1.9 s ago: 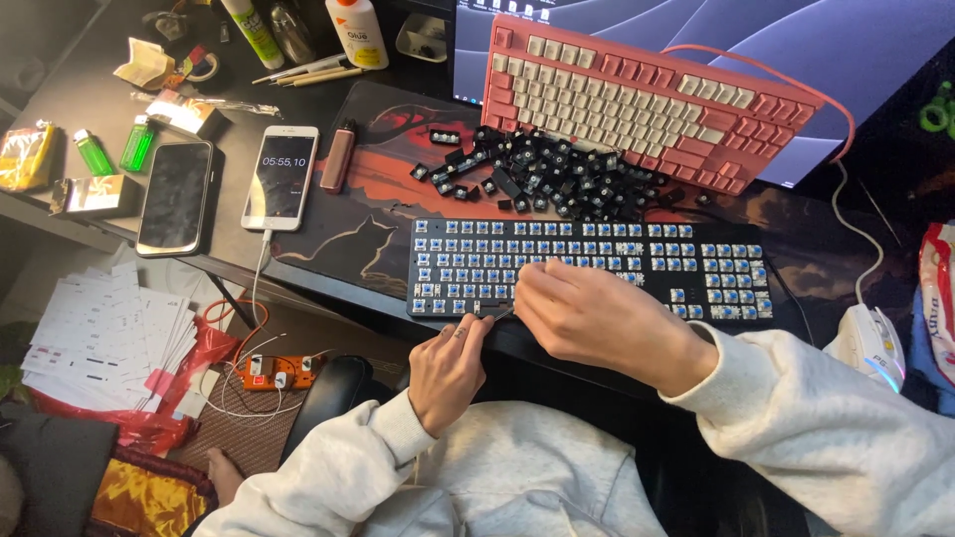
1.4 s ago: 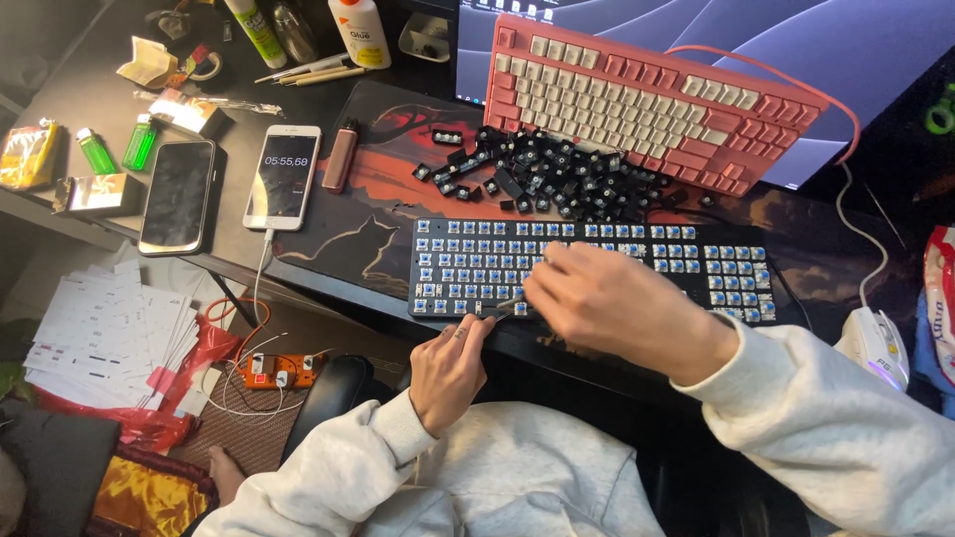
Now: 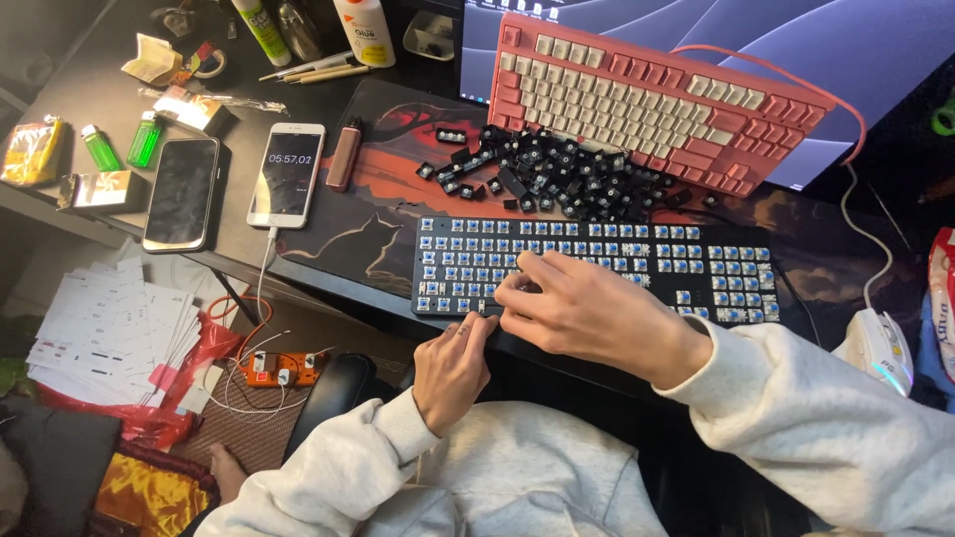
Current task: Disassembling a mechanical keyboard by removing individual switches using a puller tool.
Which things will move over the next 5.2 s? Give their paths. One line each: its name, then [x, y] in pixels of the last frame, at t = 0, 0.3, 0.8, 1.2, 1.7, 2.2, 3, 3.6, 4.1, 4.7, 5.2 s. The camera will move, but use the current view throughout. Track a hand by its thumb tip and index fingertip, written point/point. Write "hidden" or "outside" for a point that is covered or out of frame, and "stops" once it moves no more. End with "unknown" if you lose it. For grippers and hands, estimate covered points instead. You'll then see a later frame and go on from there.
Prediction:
black keyboard with exposed blue switches: [597, 272] [597, 272] [597, 272] [597, 272] [597, 272] [597, 272] [597, 272] [597, 272] [606, 274] [601, 286] [597, 291]
black-handled screwdriver: [521, 283] [511, 311] [509, 311] [514, 309] [514, 307] [507, 312] [607, 273] [687, 254] [742, 249] [758, 293] [760, 334]
left hand: [478, 347]/[495, 318] [476, 344]/[493, 318] [476, 346]/[493, 318] [477, 345]/[492, 319] [474, 340]/[492, 320] [472, 340]/[491, 320] [392, 266]/[397, 256] [367, 229]/[364, 219] [428, 279]/[393, 248] [439, 316]/[419, 243] [426, 299]/[410, 234]
right hand: [526, 293]/[531, 301] [525, 291]/[541, 288] [532, 284]/[538, 289] [534, 284]/[542, 283] [539, 275]/[542, 281] [539, 280]/[536, 290] [616, 274]/[594, 251] [699, 265]/[696, 244] [742, 264]/[760, 251] [756, 315]/[772, 296] [753, 349]/[765, 333]

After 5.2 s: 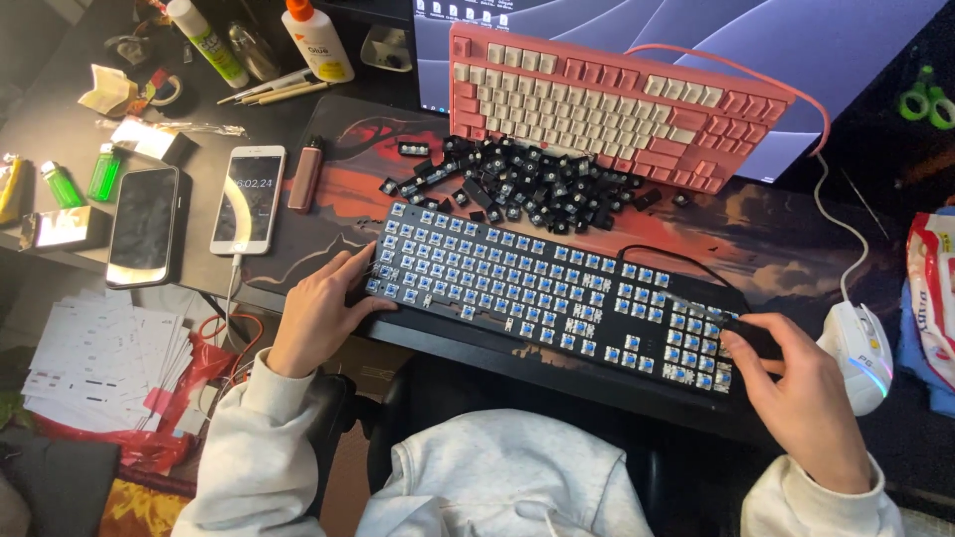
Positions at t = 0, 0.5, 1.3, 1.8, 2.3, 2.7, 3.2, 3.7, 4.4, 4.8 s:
black keyboard with exposed blue switches: [555, 294] [563, 303] [590, 312] [604, 301] stops
black-handled screwdriver: [734, 327] [736, 308] [741, 246] [720, 259] [633, 315] [623, 299] [611, 305] [605, 303] [594, 296] hidden
left hand: [393, 308]/[373, 242] [410, 341]/[384, 273] [452, 388]/[406, 326] [537, 272]/[543, 263] [554, 278]/[552, 275] [554, 273]/[551, 272] [557, 275]/[549, 273] [558, 276]/[545, 273] stops
right hand: [727, 343]/[740, 325] [732, 333]/[744, 311] [736, 266]/[747, 252] [723, 281]/[741, 254] [625, 315]/[634, 304] [613, 299]/[616, 289] [594, 304]/[599, 293] [582, 303]/[613, 314] [595, 302]/[610, 292] [613, 309]/[594, 275]

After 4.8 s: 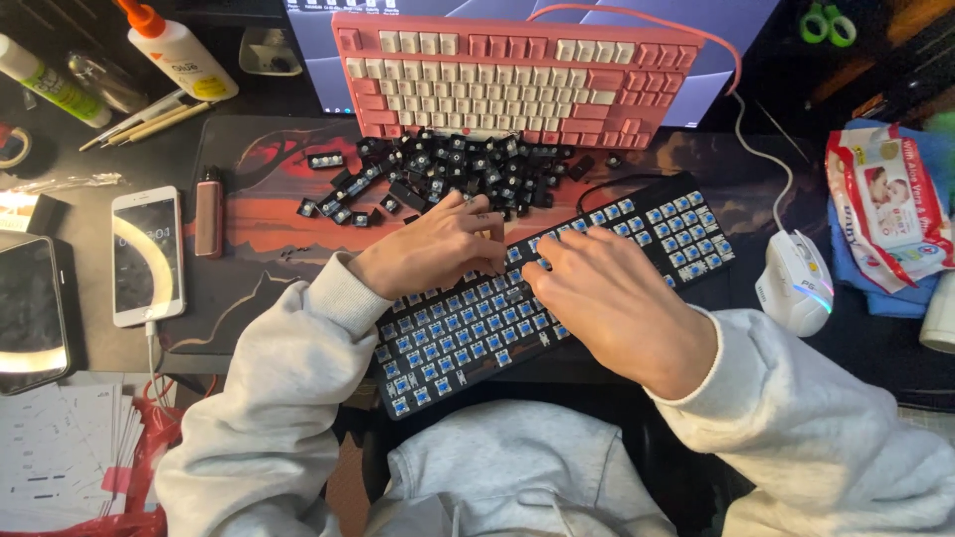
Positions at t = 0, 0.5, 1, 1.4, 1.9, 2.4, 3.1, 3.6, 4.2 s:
left hand: [500, 272]/[481, 271] [497, 271]/[478, 269] [496, 266]/[473, 273] [492, 262]/[470, 272] [474, 261]/[482, 261] [492, 263]/[476, 272] [493, 262]/[484, 269] [487, 261]/[469, 270] [484, 247]/[470, 271]
right hand: [557, 300]/[531, 269] [569, 284]/[529, 265] [573, 288]/[520, 270] [529, 301]/[491, 280] [548, 297]/[497, 248] [565, 303]/[523, 279] [561, 277]/[550, 270] [555, 276]/[558, 287] [566, 278]/[545, 280]

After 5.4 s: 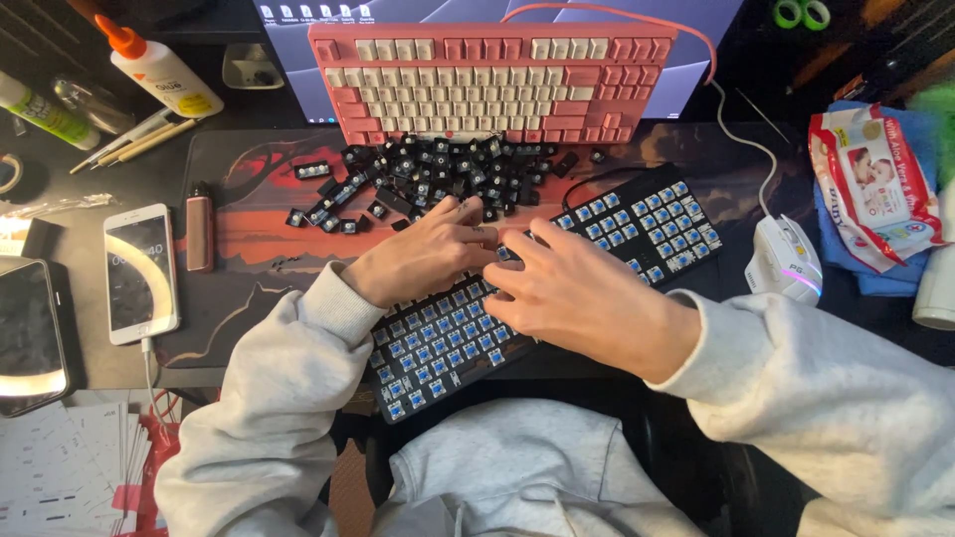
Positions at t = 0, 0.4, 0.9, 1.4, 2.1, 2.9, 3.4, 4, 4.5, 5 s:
black-handled screwdriver: [507, 257] [507, 262] [507, 268] [533, 260] [524, 258] [514, 255] hidden hidden hidden hidden
left hand: [472, 261]/[463, 275] [473, 260]/[457, 272] [478, 266]/[463, 272] [469, 265]/[489, 270] [476, 267]/[484, 269] [490, 270]/[467, 275] stops
right hand: [525, 288]/[519, 290] [509, 290]/[508, 290] [515, 286]/[500, 283] [553, 267]/[546, 273] [509, 279]/[526, 270] [519, 287]/[515, 289] [518, 291]/[512, 286] [521, 285]/[524, 285] [527, 283]/[523, 287] [527, 283]/[518, 281]

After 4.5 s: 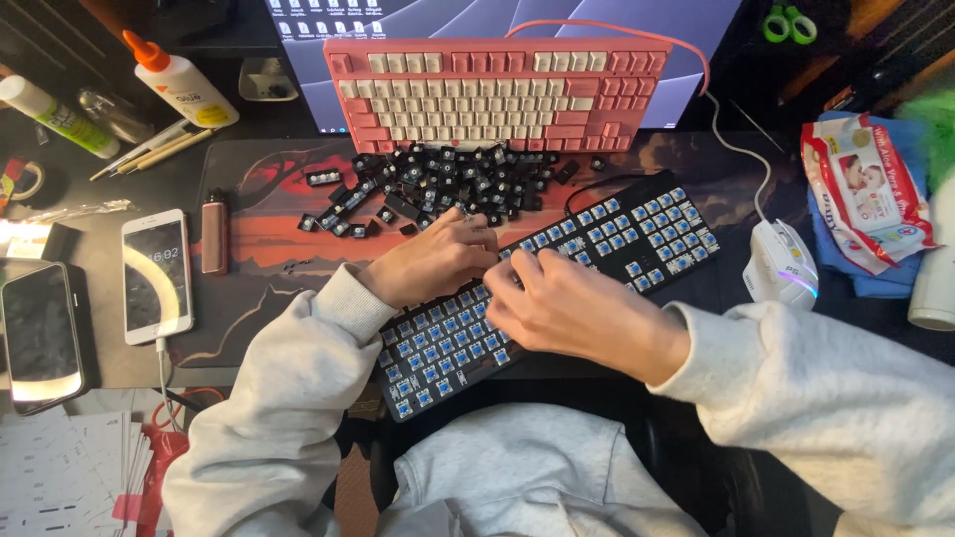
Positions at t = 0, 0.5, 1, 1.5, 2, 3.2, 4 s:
right hand: [528, 284]/[525, 288] [529, 284]/[520, 282] [543, 278]/[540, 279] [530, 278]/[526, 278] stops

